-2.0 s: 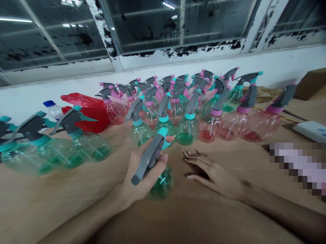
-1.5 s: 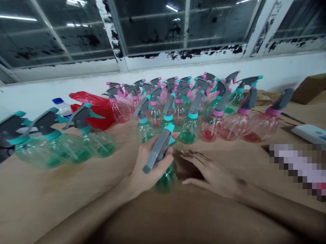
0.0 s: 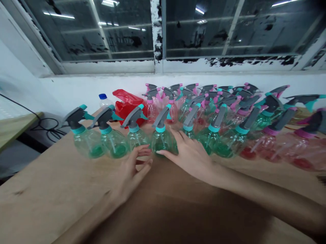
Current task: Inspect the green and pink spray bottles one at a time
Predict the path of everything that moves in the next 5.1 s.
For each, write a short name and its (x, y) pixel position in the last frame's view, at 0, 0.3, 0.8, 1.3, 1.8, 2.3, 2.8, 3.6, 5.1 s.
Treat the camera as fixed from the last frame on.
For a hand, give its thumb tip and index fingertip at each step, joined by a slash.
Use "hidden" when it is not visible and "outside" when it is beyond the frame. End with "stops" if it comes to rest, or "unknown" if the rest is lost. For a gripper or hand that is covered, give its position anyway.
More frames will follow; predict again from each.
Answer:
green spray bottle with grey and teal trigger: (187, 131) (187, 131) (185, 134) (196, 158) (227, 181) (223, 177) (219, 171) (222, 172) (218, 170)
left hand: (150, 159)/(149, 147) (163, 160)/(163, 152) (176, 161)/(176, 154) (202, 160)/(190, 136) (257, 175)/(248, 151) (237, 165)/(245, 159) (223, 160)/(237, 164) (229, 162)/(240, 147) (224, 160)/(232, 143)
right hand: (161, 150)/(169, 128) (192, 143)/(196, 135) (183, 140)/(190, 125) (193, 167)/(198, 150) (212, 201)/(221, 170) (222, 211)/(216, 165) (231, 193)/(220, 167) (230, 190)/(221, 167) unknown

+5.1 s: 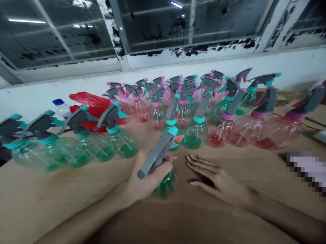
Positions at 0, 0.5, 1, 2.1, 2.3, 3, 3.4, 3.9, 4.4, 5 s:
left hand: (172, 158)/(180, 138) (170, 160)/(180, 145) (170, 159)/(179, 138) (176, 156)/(186, 156) (176, 156)/(185, 160) (176, 155)/(187, 151) (176, 156)/(186, 157) (170, 161)/(178, 159) (172, 150)/(179, 141) (172, 152)/(180, 136)

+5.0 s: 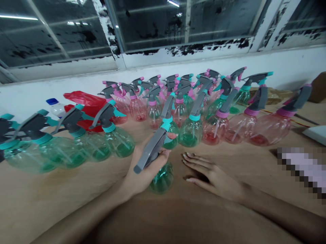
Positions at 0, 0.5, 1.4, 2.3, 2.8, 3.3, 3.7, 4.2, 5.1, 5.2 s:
green spray bottle with grey and teal trigger: (157, 165) (158, 165) (156, 170) (157, 163) (157, 164) (157, 164) (157, 164) (156, 170) (149, 166) (147, 161)
left hand: (167, 149)/(175, 134) (167, 150)/(175, 135) (164, 157)/(172, 153) (167, 149)/(172, 152) (166, 148)/(173, 148) (166, 149)/(171, 152) (165, 149)/(171, 152) (166, 154)/(174, 146) (161, 154)/(157, 136) (154, 159)/(147, 132)

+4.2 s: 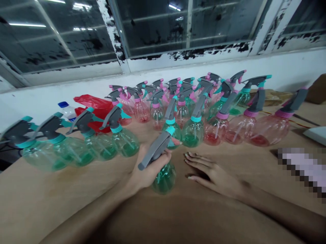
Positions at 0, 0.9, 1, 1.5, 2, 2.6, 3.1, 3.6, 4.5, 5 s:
green spray bottle with grey and teal trigger: (161, 167) (154, 164) (152, 159) (147, 139) (145, 134) (147, 133) (146, 131) stops
green spray bottle with grey and teal trigger: (171, 127) (171, 127) (171, 127) (171, 127) (171, 127) (171, 127) (171, 127) (170, 130) (172, 183) (172, 165)
left hand: (170, 152)/(178, 145) (165, 152)/(161, 136) (159, 157)/(153, 132) (127, 177)/(134, 167) (136, 174)/(145, 168) (140, 166)/(148, 161) (145, 161)/(152, 156) (157, 163)/(163, 160) (187, 171)/(191, 146) (181, 151)/(188, 139)
right hand: (193, 179)/(185, 161) (147, 186)/(159, 154) (146, 178)/(158, 156) (141, 150)/(152, 133) (140, 147)/(152, 125) (145, 142)/(153, 128) (167, 139)/(169, 135) (164, 134)/(175, 122) (155, 209)/(167, 171) (181, 188)/(181, 153)

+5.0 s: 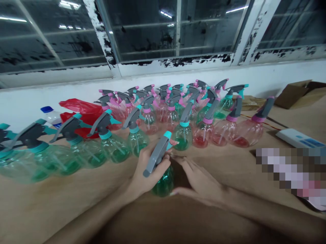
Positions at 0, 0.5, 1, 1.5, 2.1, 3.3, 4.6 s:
left hand: (169, 157)/(176, 145) (168, 155)/(175, 144) (169, 154)/(175, 148) (167, 154)/(174, 145) (167, 153)/(171, 150) (168, 153)/(174, 143) (168, 153)/(170, 154)
right hand: (170, 192)/(171, 157) (182, 187)/(176, 165) (184, 186)/(176, 165) stops

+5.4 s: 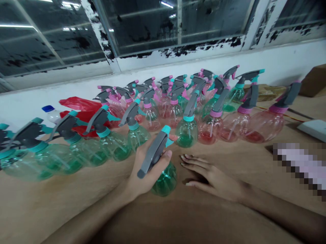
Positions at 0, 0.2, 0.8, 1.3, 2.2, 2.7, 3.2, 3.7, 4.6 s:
green spray bottle with grey and teal trigger: (160, 169) (160, 169) (161, 169) (159, 176) (161, 171) stops
left hand: (170, 152)/(174, 148) (170, 151)/(172, 153) (170, 151)/(172, 153) (171, 157)/(174, 160) (171, 153)/(174, 156) (172, 154)/(174, 155) (172, 154)/(175, 155) (172, 155)/(180, 149) (171, 153)/(178, 141)

